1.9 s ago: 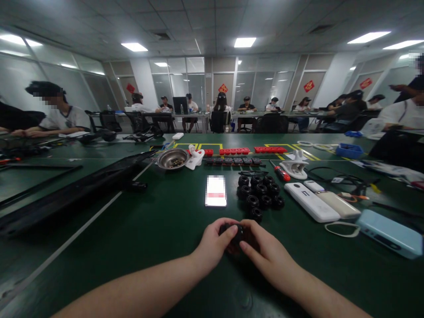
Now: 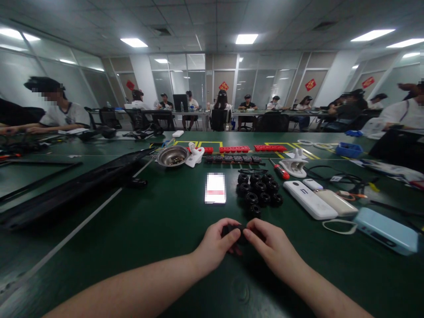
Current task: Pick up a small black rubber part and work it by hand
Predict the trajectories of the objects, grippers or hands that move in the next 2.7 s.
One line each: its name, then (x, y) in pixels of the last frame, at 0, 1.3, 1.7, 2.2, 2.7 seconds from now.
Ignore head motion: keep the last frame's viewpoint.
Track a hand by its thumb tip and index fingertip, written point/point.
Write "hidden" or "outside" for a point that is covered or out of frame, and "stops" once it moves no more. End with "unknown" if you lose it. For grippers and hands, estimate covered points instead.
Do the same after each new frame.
right hand: (245, 231)/(247, 237) (244, 243)/(244, 224) (243, 238)/(244, 238) (243, 236)/(245, 241) (243, 234)/(248, 243)

